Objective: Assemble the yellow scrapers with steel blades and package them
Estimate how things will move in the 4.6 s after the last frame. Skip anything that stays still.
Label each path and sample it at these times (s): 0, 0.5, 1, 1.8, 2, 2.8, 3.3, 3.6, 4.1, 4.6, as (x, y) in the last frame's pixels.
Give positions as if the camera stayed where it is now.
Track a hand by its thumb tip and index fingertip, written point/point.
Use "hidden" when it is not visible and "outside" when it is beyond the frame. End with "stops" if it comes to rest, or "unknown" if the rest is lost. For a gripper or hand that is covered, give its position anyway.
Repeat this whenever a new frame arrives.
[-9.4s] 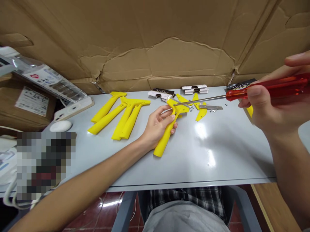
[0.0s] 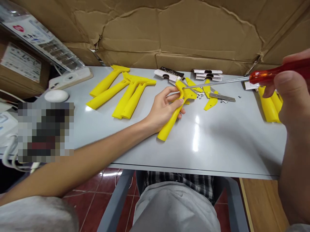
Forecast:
red-handled screwdriver: hidden hidden (254, 74) (212, 93) (214, 94) (214, 91) stops
yellow scraper handle with blade: (174, 116) (175, 116) (157, 96) (151, 101) (152, 101) (153, 103) (153, 103) (153, 105) (152, 111) (154, 110)
left hand: (188, 100)/(181, 93) (188, 100)/(182, 93) (171, 80)/(166, 73) (166, 95)/(169, 85) (166, 95)/(168, 81) (167, 95)/(168, 83) (167, 92)/(174, 93) (168, 95)/(171, 85) (170, 94)/(169, 88) (176, 103)/(183, 101)

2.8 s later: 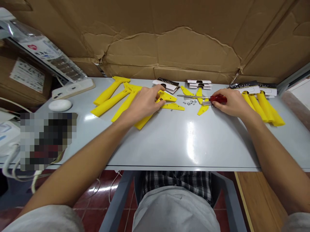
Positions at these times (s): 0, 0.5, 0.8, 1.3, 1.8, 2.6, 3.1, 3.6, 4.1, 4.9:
yellow scraper handle with blade: (152, 110) (153, 109) (153, 111) (151, 116) (154, 115) stops
yellow clamp plate: (173, 107) (173, 107) (173, 107) (173, 107) (176, 109) (179, 105) (182, 111) (177, 108) stops
left hand: (165, 102)/(165, 92) (165, 99)/(171, 100) (166, 102)/(168, 94) (168, 101)/(166, 96) (173, 108)/(179, 107) (174, 108)/(182, 106) (181, 114)/(186, 111) (181, 112)/(183, 107) stops
right hand: (215, 103)/(213, 99) (197, 104)/(193, 102) (195, 104)/(190, 103) (195, 102)/(193, 105) (193, 103)/(190, 105) (189, 108)/(186, 108) (187, 112)/(186, 111) (185, 112)/(185, 110) (184, 111)/(186, 109) (181, 114)/(183, 109)

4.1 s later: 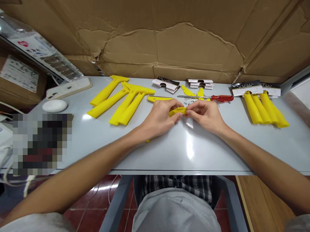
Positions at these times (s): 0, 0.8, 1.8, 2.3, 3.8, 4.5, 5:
yellow scraper handle with blade: (153, 117) (153, 117) (153, 117) (153, 117) (153, 117) (153, 121) (159, 111)
yellow clamp plate: (178, 111) (180, 110) (181, 111) (179, 113) (187, 111) (190, 120) (188, 122)
left hand: (181, 114)/(184, 110) (181, 113)/(184, 110) (180, 114)/(184, 112) (183, 114)/(179, 113) (195, 123)/(179, 116) (167, 112)/(158, 108) (174, 106)/(165, 91)
right hand: (185, 112)/(187, 110) (182, 116)/(185, 110) (184, 114)/(186, 110) (186, 111)/(186, 111) (186, 109)/(188, 106) (192, 113)/(189, 111) (195, 107)/(192, 102)

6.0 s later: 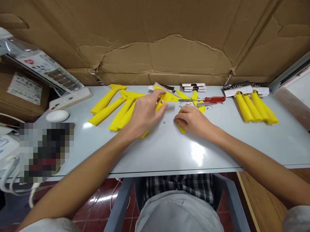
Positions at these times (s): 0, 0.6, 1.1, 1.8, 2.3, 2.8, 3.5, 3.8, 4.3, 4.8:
yellow scraper handle with blade: (155, 113) (154, 112) (154, 119) (160, 131) (159, 133) (160, 134) (161, 132) (160, 129) (164, 117) (164, 118)
left hand: (167, 104)/(166, 94) (166, 104)/(161, 91) (173, 100)/(173, 101) (182, 118)/(176, 127) (179, 118)/(177, 125) (179, 118)/(179, 124) (178, 114)/(179, 121) (178, 111)/(177, 120) (173, 116)/(173, 97) (172, 115)/(175, 101)
right hand: (180, 118)/(177, 121) (176, 119)/(179, 122) (182, 116)/(182, 120) (180, 108)/(179, 109) (179, 112)/(177, 113) (179, 113)/(178, 113) (186, 99)/(188, 99) (183, 105)/(186, 107) (182, 110)/(185, 114) (182, 110)/(184, 113)

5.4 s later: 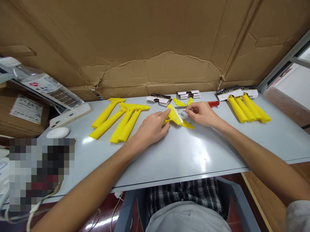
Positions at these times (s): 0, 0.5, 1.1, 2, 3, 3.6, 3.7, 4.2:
yellow scraper handle with blade: (161, 128) (157, 132) (157, 132) (166, 136) (159, 126) (157, 127) (158, 128) (162, 135)
left hand: (169, 122)/(171, 110) (167, 123)/(167, 112) (167, 122)/(165, 112) (171, 123)/(168, 113) (169, 119)/(170, 113) (171, 120)/(174, 115) (172, 121)/(172, 122) (174, 129)/(172, 123)
right hand: (186, 112)/(187, 115) (196, 121)/(190, 121) (198, 116)/(193, 118) (193, 114)/(193, 117) (192, 115)/(191, 117) (190, 115)/(190, 117) (188, 114)/(188, 116) (184, 113)/(184, 115)

